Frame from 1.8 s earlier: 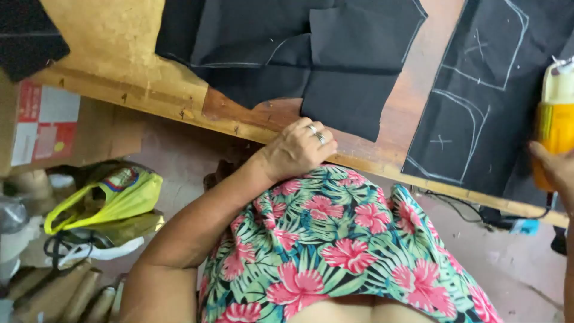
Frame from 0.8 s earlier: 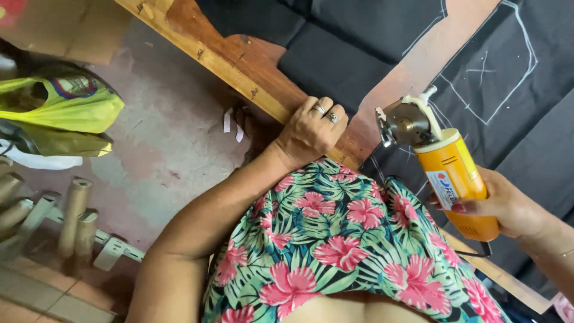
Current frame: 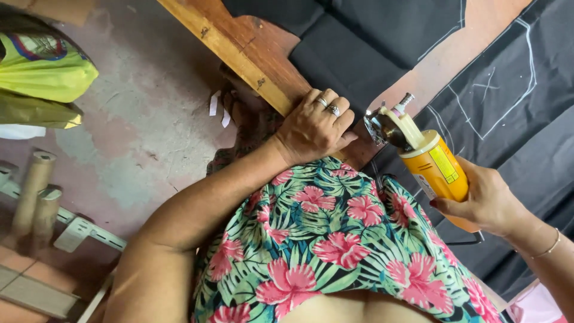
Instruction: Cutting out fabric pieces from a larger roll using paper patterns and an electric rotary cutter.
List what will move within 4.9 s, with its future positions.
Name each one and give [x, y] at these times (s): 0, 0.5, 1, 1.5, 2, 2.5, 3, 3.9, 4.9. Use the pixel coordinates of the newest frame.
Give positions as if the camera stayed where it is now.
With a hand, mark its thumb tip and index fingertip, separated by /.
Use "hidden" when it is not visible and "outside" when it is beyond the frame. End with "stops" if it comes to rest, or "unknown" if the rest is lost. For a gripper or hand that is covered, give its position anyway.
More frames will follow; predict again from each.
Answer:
yellow electric rotary cutter: [430, 163] [432, 157] [429, 145] [427, 131] [417, 109] [408, 91] [400, 79] [451, 160] [558, 109]
black cut fabric panel: [368, 38] [371, 34] [374, 26] [375, 8] outside outside outside outside outside
rectangular black fabric strip: hidden hidden hidden hidden [330, 81] [334, 84] [336, 84] [311, 76] [298, 80]
left hand: [359, 130]/[339, 121] [345, 110]/[337, 125] [351, 118]/[335, 128] [350, 121]/[336, 133] [350, 124]/[341, 133] [351, 127]/[344, 136] [356, 132]/[349, 136] [343, 123]/[329, 123] [311, 89]/[305, 90]
right hand: [433, 203]/[437, 174] [435, 197]/[438, 168] [431, 186]/[438, 161] [426, 171]/[431, 139] [417, 154]/[421, 113] [409, 138]/[414, 99] [401, 127]/[405, 92] [462, 208]/[447, 175] [512, 150]/[536, 142]

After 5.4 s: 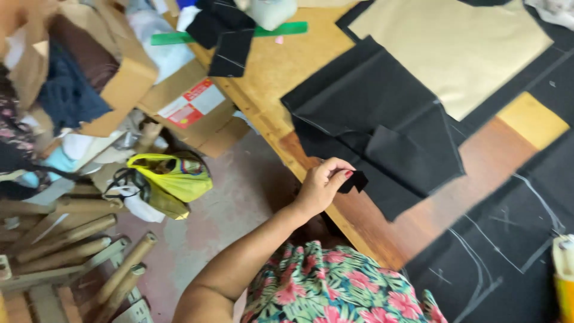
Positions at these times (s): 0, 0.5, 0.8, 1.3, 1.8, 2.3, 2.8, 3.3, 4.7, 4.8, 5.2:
yellow electric rotary cutter: hidden hidden hidden [573, 272] [573, 272] [573, 272] [573, 272] [573, 272] [573, 272] outside outside
black cut fabric panel: [377, 126] [377, 126] [377, 126] [375, 111] [379, 123] [378, 131] [316, 83] outside [279, 33] stops
rectangular black fabric strip: [352, 180] [363, 189] [387, 259] outside hidden hidden hidden hidden hidden hidden hidden
paper pattern pinned to black fabric: [453, 49] [453, 49] [453, 49] [453, 49] [453, 49] [453, 49] [453, 49] [453, 49] [439, 51] [439, 49] [436, 54]
left hand: [349, 171]/[353, 168] [364, 183]/[365, 184] [371, 184]/[373, 189] [387, 149]/[382, 131] [368, 183]/[376, 174] [328, 90]/[314, 70] [282, 40]/[284, 48] outside [353, 55]/[355, 60] [367, 69]/[369, 71] [440, 118]/[444, 121]

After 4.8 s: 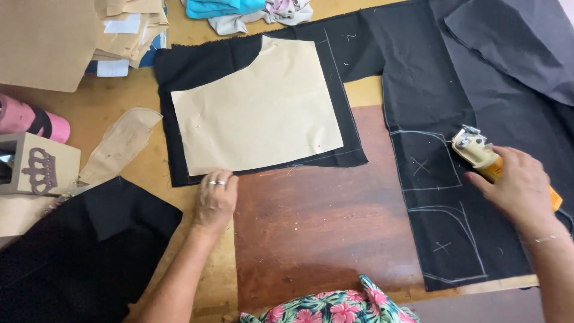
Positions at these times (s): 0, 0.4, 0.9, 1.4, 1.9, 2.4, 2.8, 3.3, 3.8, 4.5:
yellow electric rotary cutter: [491, 163] [491, 162] [490, 156] [421, 147] [373, 111] [358, 97] [349, 85] [342, 61] [333, 29] [427, 109]
paper pattern pinned to black fabric: [260, 111] [259, 112] [261, 117] [253, 119] [255, 119] [255, 122] [255, 120] [258, 120] [258, 120] [251, 170]
left hand: [232, 180]/[235, 179] [321, 157]/[326, 156] [326, 155]/[334, 154] [319, 143]/[324, 142] [325, 151]/[325, 151] [325, 150]/[325, 152] [324, 150]/[325, 152] [325, 149]/[326, 152] [313, 148]/[318, 155] [267, 255]/[272, 253]
right hand: [469, 176]/[491, 149] [489, 191]/[516, 155] [487, 180]/[510, 157] [423, 165]/[415, 154] [369, 127]/[376, 123] [356, 111]/[363, 108] [346, 96]/[354, 94] [340, 71]/[349, 71] [333, 33]/[339, 34] [457, 106]/[417, 108]

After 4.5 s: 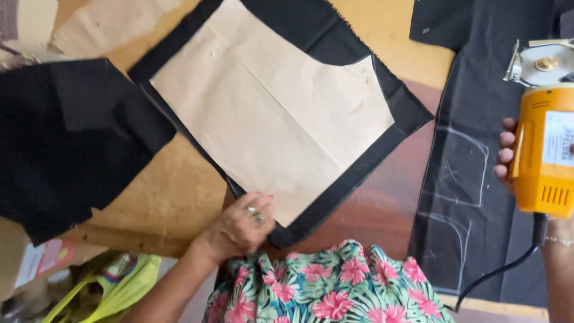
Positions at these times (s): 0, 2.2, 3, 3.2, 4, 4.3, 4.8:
yellow electric rotary cutter: [544, 135] hidden [366, 286] [360, 284] [362, 292] [357, 284] [355, 274]
paper pattern pinned to black fabric: [274, 117] [309, 136] [348, 139] [345, 139] [353, 149] stops
left hand: [266, 221]/[270, 218] [307, 200]/[294, 157] [286, 207]/[282, 211] [290, 204]/[282, 214] [298, 218]/[294, 221] [297, 218]/[290, 221] [296, 219]/[295, 222]

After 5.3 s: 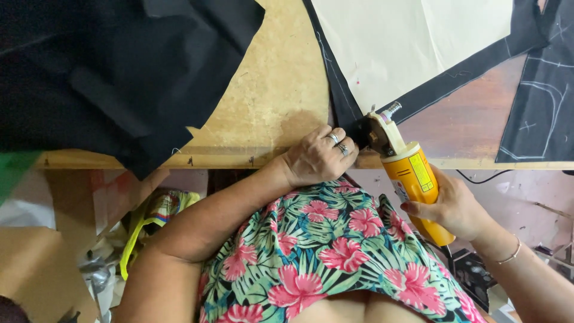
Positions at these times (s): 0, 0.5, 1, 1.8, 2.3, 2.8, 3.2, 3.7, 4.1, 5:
yellow electric rotary cutter: [409, 177] [404, 160] [400, 138] [383, 118] [370, 85] [453, 145] [459, 164] [441, 184] [427, 180] [428, 181]
paper pattern pinned to black fabric: [404, 43] [409, 35] [414, 13] [409, 28] [420, 11] [402, 6] outside [245, 35] [231, 57] [269, 50]
long tapered black fabric scrap: hidden hidden [350, 125] [352, 124] [355, 124] [265, 63] [155, 113] stops
left hand: [351, 141]/[350, 145] [353, 147]/[353, 147] [354, 148]/[355, 150] [361, 164]/[351, 172] [366, 162]/[351, 171] [270, 80]/[272, 79] [321, 116]/[324, 117] [213, 167]/[224, 152] [315, 103]/[325, 82] [355, 122]/[377, 89]
right hand: [403, 206]/[404, 177] [396, 192]/[397, 163] [392, 170]/[393, 148] [371, 147]/[380, 127] [363, 111]/[369, 92] [466, 171]/[429, 148] [468, 184]/[439, 163] [443, 206]/[431, 186] [421, 207]/[425, 184] [421, 208]/[423, 184]

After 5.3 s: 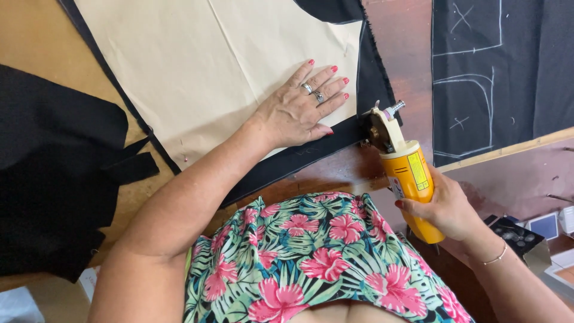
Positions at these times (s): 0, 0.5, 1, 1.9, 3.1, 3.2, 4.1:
yellow electric rotary cutter: [407, 175] [402, 165] [397, 152] [400, 126] [417, 59] [433, 61] [428, 178]
paper pattern pinned to black fabric: [229, 76] [229, 77] [227, 76] [228, 61] [220, 54] [219, 51] [210, 41]
left hand: [331, 133]/[346, 95] [333, 135]/[349, 95] [334, 137]/[349, 91] [342, 136]/[356, 85] [340, 131]/[350, 79] [327, 112]/[321, 56] [238, 94]/[254, 18]
right hand: [401, 203]/[403, 176] [391, 196]/[397, 170] [378, 181]/[388, 156] [378, 147]/[390, 128] [391, 83]/[404, 68] [411, 80]/[419, 66] [424, 200]/[417, 178]

